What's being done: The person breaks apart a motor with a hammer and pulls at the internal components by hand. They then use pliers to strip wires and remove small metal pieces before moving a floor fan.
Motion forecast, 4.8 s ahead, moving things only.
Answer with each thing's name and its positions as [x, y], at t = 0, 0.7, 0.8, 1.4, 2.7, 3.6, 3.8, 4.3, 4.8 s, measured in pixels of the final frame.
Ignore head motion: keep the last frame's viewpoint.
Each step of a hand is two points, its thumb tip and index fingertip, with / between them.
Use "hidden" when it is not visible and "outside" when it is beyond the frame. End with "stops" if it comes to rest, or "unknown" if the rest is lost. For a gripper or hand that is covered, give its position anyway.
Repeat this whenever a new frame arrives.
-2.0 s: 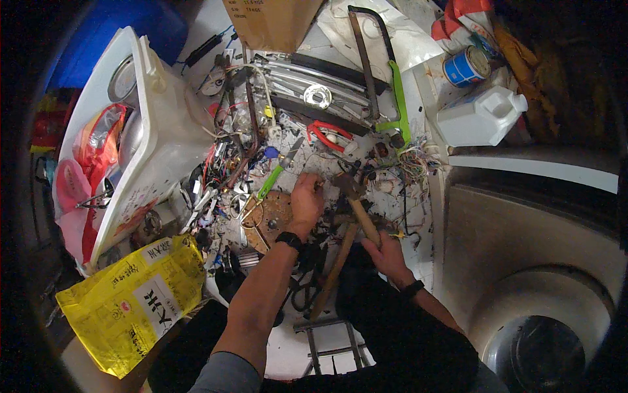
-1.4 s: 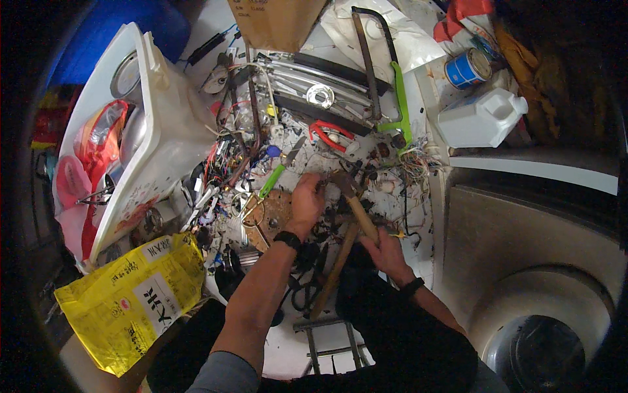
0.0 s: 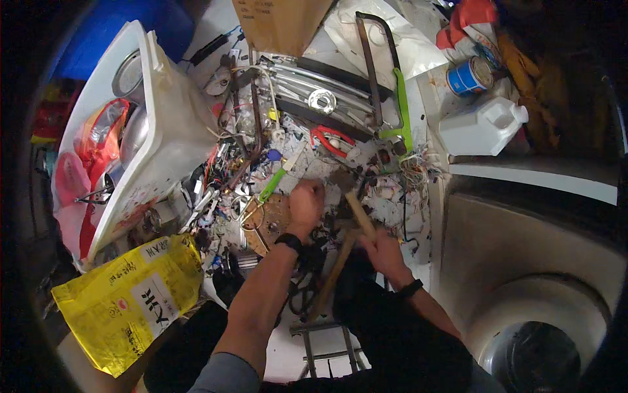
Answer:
wooden-handled claw hammer: [364, 220] [361, 221] [360, 219] [359, 221] [403, 250] hidden hidden hidden hidden
small green and copper motor part: [317, 190] [319, 186] [317, 187] [314, 187] [321, 191] outside hidden outside outside
left hand: [321, 188]/[320, 187] [323, 187]/[321, 186] [323, 187]/[321, 185] [320, 187]/[318, 184] [327, 193]/[326, 189] outside unknown
right hand: [360, 238]/[375, 235] [358, 238]/[373, 235] [357, 238]/[372, 234] [358, 236]/[372, 236] [399, 270]/[410, 269] outside unknown

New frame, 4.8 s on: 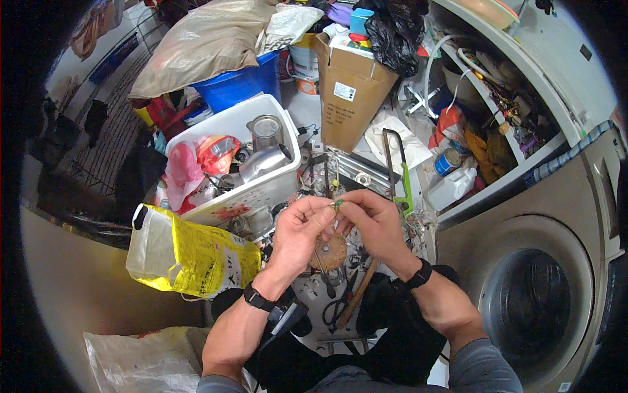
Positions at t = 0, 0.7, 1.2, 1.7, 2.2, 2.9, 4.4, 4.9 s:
right hand: [343, 208]/[338, 206] [342, 212]/[340, 204] [345, 211]/[342, 205] [341, 224]/[341, 204] [346, 223]/[347, 209] [349, 222]/[349, 207] [349, 221]/[349, 213] [352, 214]/[350, 210]

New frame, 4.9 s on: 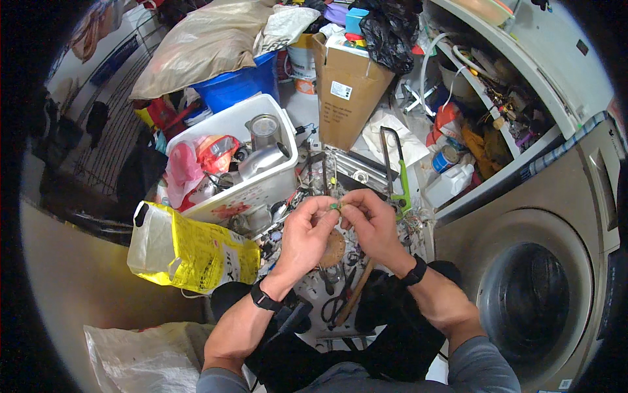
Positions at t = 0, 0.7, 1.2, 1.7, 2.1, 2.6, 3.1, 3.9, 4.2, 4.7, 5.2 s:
small green and copper motor part: [336, 206] [333, 205] [346, 215] [351, 207] hidden hidden hidden hidden hidden hidden hidden
left hand: [334, 213]/[338, 207] [329, 207]/[337, 205] [343, 216]/[345, 223] [351, 212]/[352, 217] [404, 235]/[403, 235] [443, 248]/[440, 250] [455, 273]/[453, 266] [479, 293]/[475, 280] [441, 260]/[439, 252] [406, 230]/[409, 229] [430, 248]/[436, 243]
right hand: [347, 208]/[345, 204] [343, 206]/[341, 201] [349, 218]/[349, 217] [362, 214]/[356, 209] [414, 240]/[416, 239] [447, 257]/[445, 266] [446, 264]/[449, 266] [470, 274]/[465, 279] [448, 273]/[442, 275] [445, 363]/[451, 355] outside

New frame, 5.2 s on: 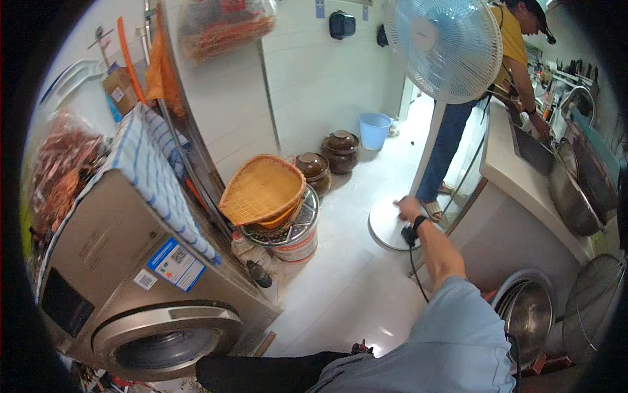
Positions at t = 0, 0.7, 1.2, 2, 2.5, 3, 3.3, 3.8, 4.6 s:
white pedestal floor fan: [438, 118] [430, 115] [429, 117] [423, 115] [419, 115] [408, 161] hidden hidden hidden
right hand: [396, 209]/[398, 203] [423, 123]/[433, 124] [422, 122]/[432, 124] [415, 131]/[420, 131] [409, 131]/[413, 132] [325, 300]/[320, 297] outside unknown

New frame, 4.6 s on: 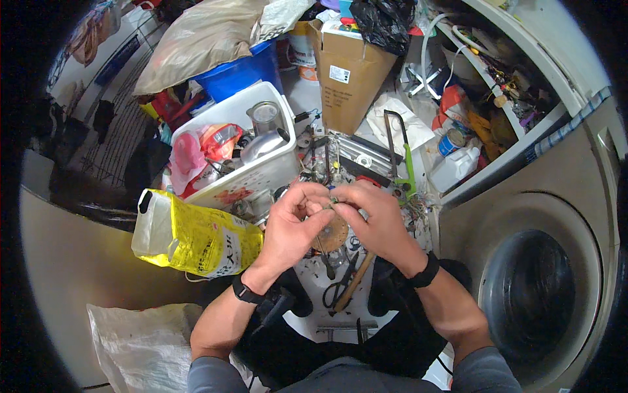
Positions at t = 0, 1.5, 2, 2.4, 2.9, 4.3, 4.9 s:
small green and copper motor part: [332, 202] [332, 213] [331, 211] [330, 205] [327, 211] [333, 217] [328, 213]
left hand: [328, 211]/[326, 196] [321, 214]/[326, 207] [322, 215]/[329, 205] [325, 211]/[328, 203] [326, 217]/[328, 204] [328, 217]/[329, 211] [324, 218]/[324, 205]
right hand: [339, 207]/[336, 194] [338, 212]/[336, 216] [337, 208]/[340, 216] [335, 212]/[336, 202] [336, 212]/[337, 206] stops

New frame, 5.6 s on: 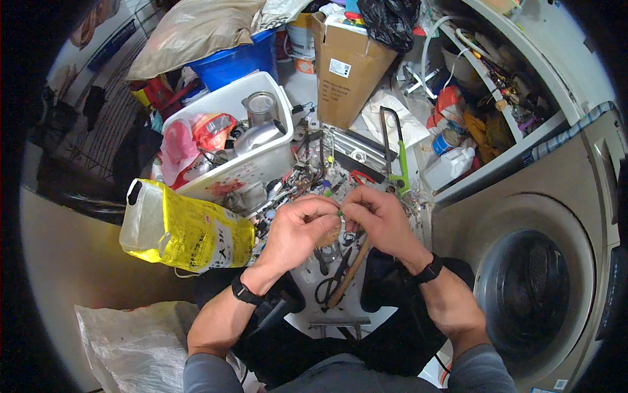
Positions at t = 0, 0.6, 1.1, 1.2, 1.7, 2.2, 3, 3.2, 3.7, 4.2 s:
small green and copper motor part: [339, 212] [334, 210] [336, 208] [337, 208] [336, 208] [338, 215] [320, 199] [302, 185] [269, 167] [255, 172]
left hand: [333, 220]/[336, 216] [331, 217]/[335, 215] [331, 217]/[333, 213] [331, 217]/[333, 213] [332, 218]/[333, 213] [329, 216]/[330, 214] [316, 200]/[318, 205] [294, 182]/[300, 187] [262, 165]/[269, 168] [244, 170]/[253, 170]
right hand: [345, 210]/[345, 212] [342, 214]/[343, 204] [342, 214]/[342, 204] [343, 213]/[342, 205] [344, 208]/[341, 201] [343, 220]/[343, 211] [352, 204]/[350, 191] [357, 204]/[356, 198] [347, 273]/[350, 271] [336, 298]/[336, 292]

